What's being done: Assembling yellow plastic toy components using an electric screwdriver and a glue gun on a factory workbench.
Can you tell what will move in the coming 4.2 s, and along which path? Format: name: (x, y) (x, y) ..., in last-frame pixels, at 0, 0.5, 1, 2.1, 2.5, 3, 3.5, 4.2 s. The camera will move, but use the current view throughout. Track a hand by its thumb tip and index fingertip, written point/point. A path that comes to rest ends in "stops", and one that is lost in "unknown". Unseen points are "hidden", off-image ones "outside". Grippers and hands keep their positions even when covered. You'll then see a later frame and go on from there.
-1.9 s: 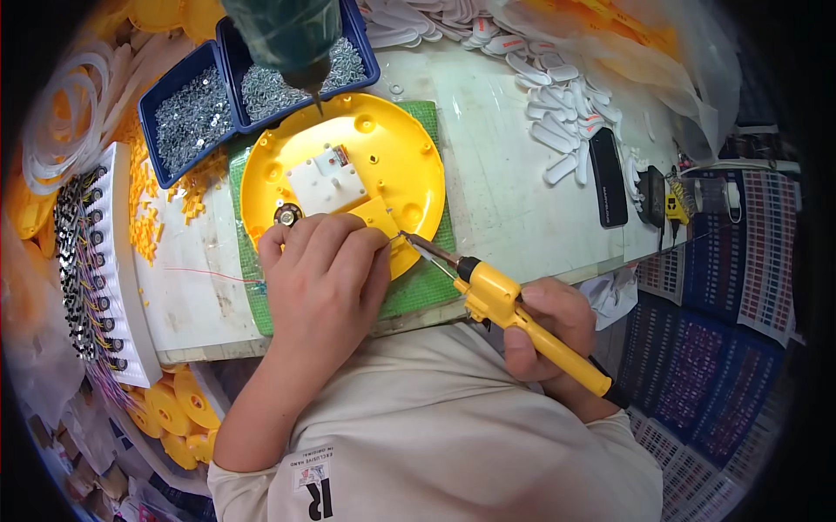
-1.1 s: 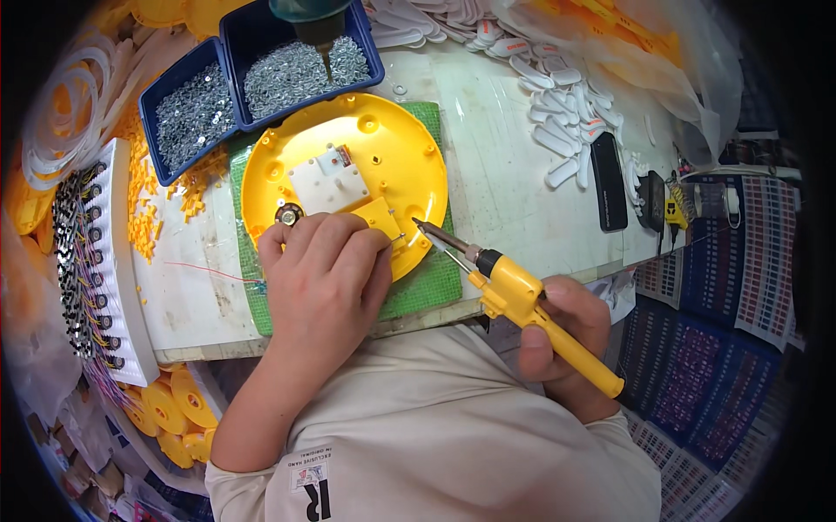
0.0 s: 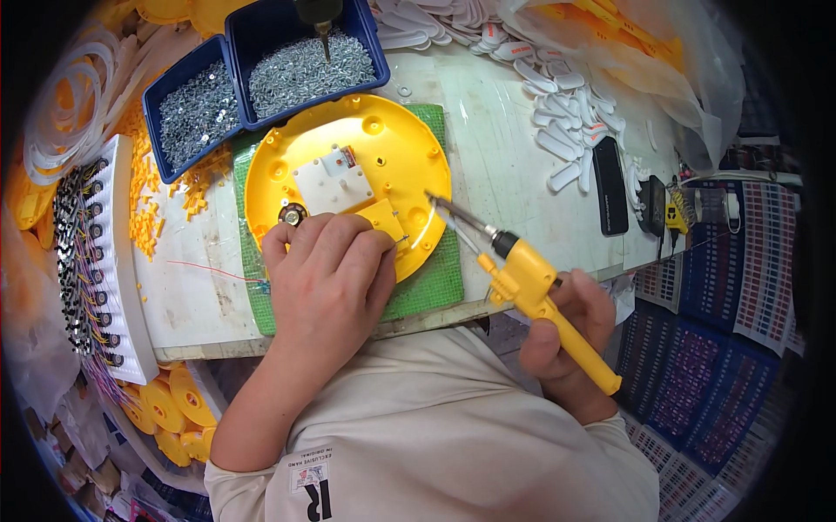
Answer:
yellow soldering iron: (533, 290) (510, 196) (483, 143) (462, 229) (452, 237) (479, 274) stops
yellow toy base with motor and wiring: (347, 192) (347, 192) (353, 198) (346, 246) stops
left hand: (383, 254)/(380, 248) (382, 258)/(378, 246) (215, 301)/(224, 276) (389, 283)/(390, 270) (380, 281)/(372, 275) (321, 220)/(309, 219) stops
right hand: (530, 332)/(568, 273) (474, 243)/(502, 176) (449, 181)/(467, 109) (429, 279)/(448, 214) (435, 279)/(441, 223) (484, 296)/(490, 237) (486, 298)/(504, 253) (482, 300)/(498, 248)

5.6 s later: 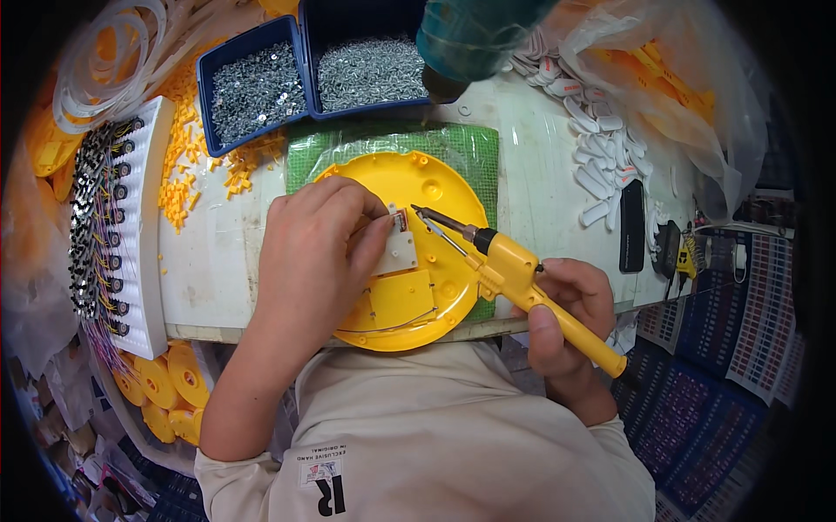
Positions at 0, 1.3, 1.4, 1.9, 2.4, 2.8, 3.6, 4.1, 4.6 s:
yellow soldering iron: (524, 288) (537, 276) (537, 273) (536, 265) (542, 244) (561, 246) (700, 334) (701, 291) (701, 291)
right hand: (528, 310)/(544, 260) (550, 292)/(547, 244) (549, 290)/(546, 243) (556, 278)/(545, 235) (562, 259)/(542, 215) (583, 263)/(567, 216) (696, 335)/(700, 322) (679, 284)/(677, 278) (371, 330)/(355, 308)

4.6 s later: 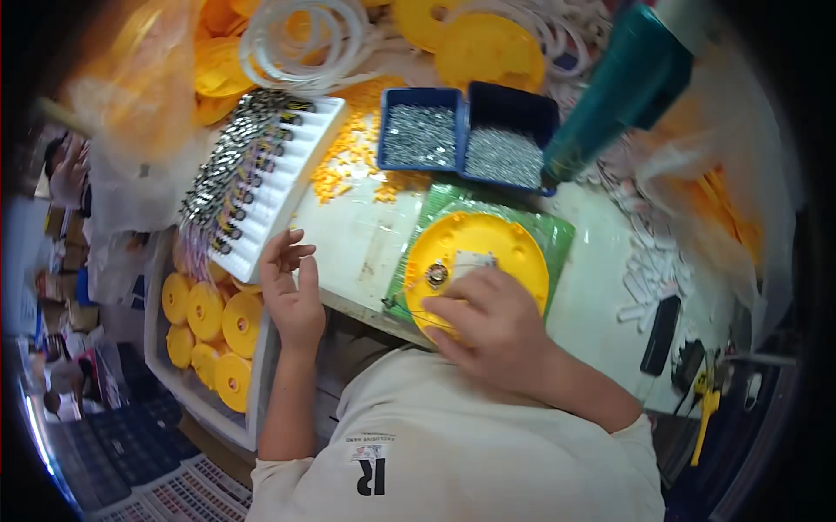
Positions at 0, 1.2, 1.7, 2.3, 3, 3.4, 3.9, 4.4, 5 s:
small yellow switch cap: hidden (368, 196) (426, 266) (430, 262) (420, 277) stops
left hand: (313, 259)/(293, 229) (365, 212)/(361, 203) (424, 260)/(425, 258) (424, 265)/(425, 255) (409, 283)/(413, 266) (415, 289)/(420, 272) (408, 282)/(411, 258) (411, 280)/(413, 252) (411, 279)/(412, 249)
right hand: (446, 328)/(445, 306) (442, 280)/(435, 253) (441, 283)/(434, 256) (445, 280)/(436, 242) (437, 294)/(435, 269) (432, 299)/(431, 266) (427, 295)/(430, 268) (438, 287)/(431, 262) (433, 293)/(428, 265)

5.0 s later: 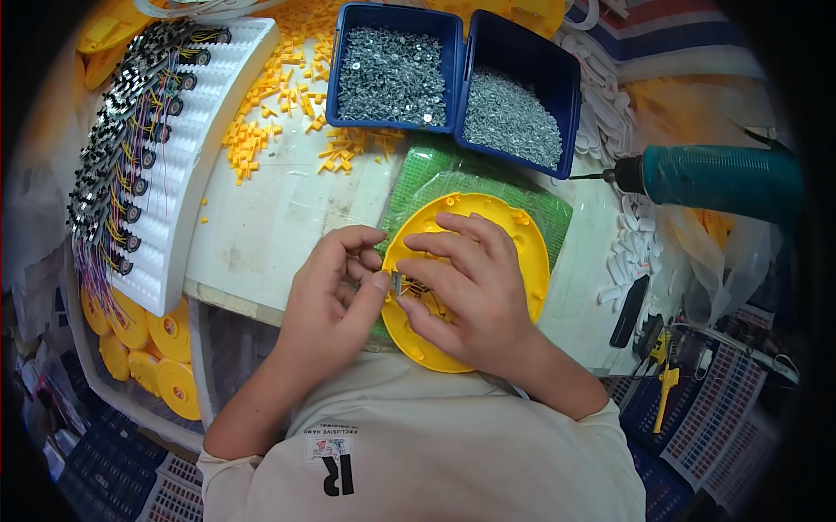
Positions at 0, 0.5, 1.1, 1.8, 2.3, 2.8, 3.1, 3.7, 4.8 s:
yellow toy base with motor and wiring: (465, 282) (465, 282) (465, 278) (463, 275) (455, 269) (449, 261) (455, 265) (462, 270) (474, 277)
white oblong plastic insert: hidden hidden hidden hidden hidden hidden hidden (595, 249) (509, 187)
left hand: (380, 280)/(376, 237) (378, 273)/(380, 234) (379, 278)/(392, 236) (367, 271)/(394, 228) (376, 334)/(386, 221) (369, 315)/(379, 207) (378, 314)/(379, 209) (398, 335)/(400, 235) (410, 344)/(424, 250)
right hand: (414, 299)/(410, 269) (411, 297)/(411, 269) (478, 307)/(487, 260) (543, 324)/(564, 306) (532, 331)/(554, 319) (565, 317)/(580, 310) (603, 292)/(609, 296) (588, 251)/(590, 240) (555, 141)/(556, 122)

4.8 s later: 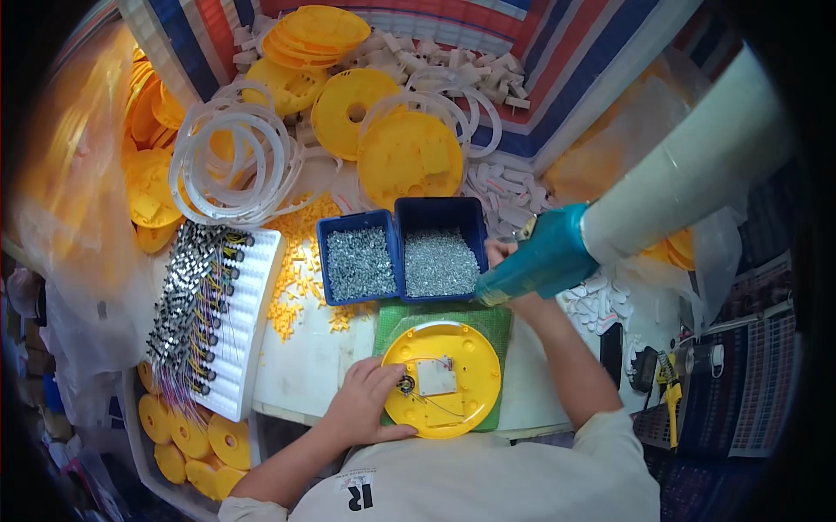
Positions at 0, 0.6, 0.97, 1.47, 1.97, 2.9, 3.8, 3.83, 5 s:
yellow round cover with center hole: (357, 114) (357, 114) (349, 115) (307, 51) (317, 333) (443, 389) (392, 376) (393, 376) (401, 355)
translucent white plastic ring: hidden hidden hidden hidden hidden (473, 418) (442, 397) (439, 401) (403, 360)
left hand: (411, 432)/(401, 368) (402, 410)/(385, 355) (324, 134)/(308, 104) (269, 74)/(264, 62) (247, 341)/(270, 306) (410, 385)/(410, 343) (277, 349)/(342, 327) (280, 342)/(345, 326) (334, 326)/(341, 329)
right hand: (481, 263)/(478, 248) (492, 209)/(493, 193) (556, 323)/(558, 313) (512, 200)/(513, 183) (494, 90)/(491, 95) (464, 373)/(484, 346) (507, 340)/(501, 328) (500, 343)/(493, 331) (454, 398)/(456, 373)

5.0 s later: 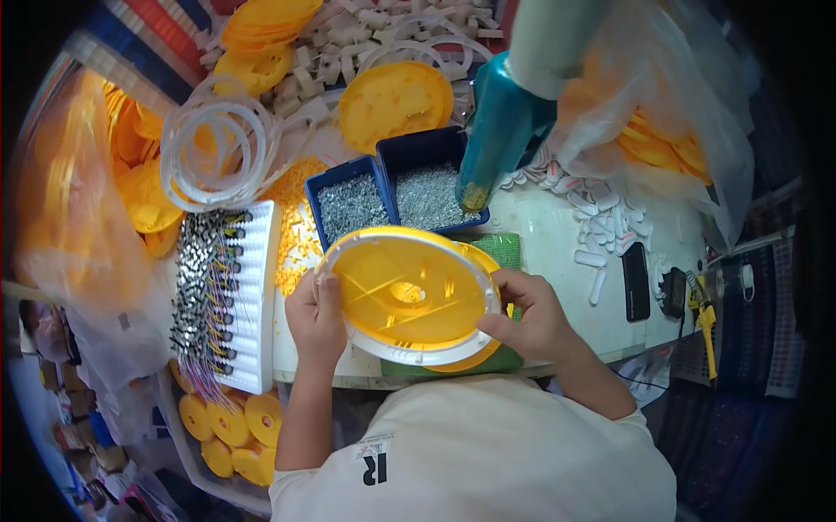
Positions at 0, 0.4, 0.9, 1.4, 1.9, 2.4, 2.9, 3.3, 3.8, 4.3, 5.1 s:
yellow toy base with motor and wiring: (464, 361) (464, 361) (464, 361) (464, 361) (464, 361) (464, 361) (464, 361) (464, 361) (464, 361) (449, 315) (463, 318)
yellow round cover with center hole: (409, 294) (407, 263) (419, 311) (476, 333) (457, 306) (463, 304) (504, 318) (497, 307) (458, 310) (452, 311) (467, 335)
translucent white plastic ring: (410, 298) (410, 260) (423, 309) hidden hidden hidden hidden hidden hidden hidden hidden
white oblong plastic insert: (449, 245) (449, 245) (449, 245) (449, 245) (451, 243) (453, 242) (455, 241) (446, 248) hidden hidden (488, 292)
left hand: (335, 273)/(346, 276) (314, 272)/(342, 255) (338, 295)/(364, 289) (374, 304)/(369, 285) (396, 317)/(395, 293) (389, 318)/(393, 294) (424, 257)/(424, 248) (419, 258)/(418, 249) (371, 316)/(372, 303) (417, 326)/(394, 296) (429, 346)/(418, 301)
right hand: (468, 332)/(469, 306) (439, 346)/(435, 294) (503, 286)/(478, 272) (499, 349)/(500, 328) (473, 322)/(464, 296) (485, 322)/(468, 297) (522, 338)/(515, 305) (512, 327)/(507, 297) (478, 329)/(463, 303) (476, 328)/(460, 306) (512, 309)/(498, 281)

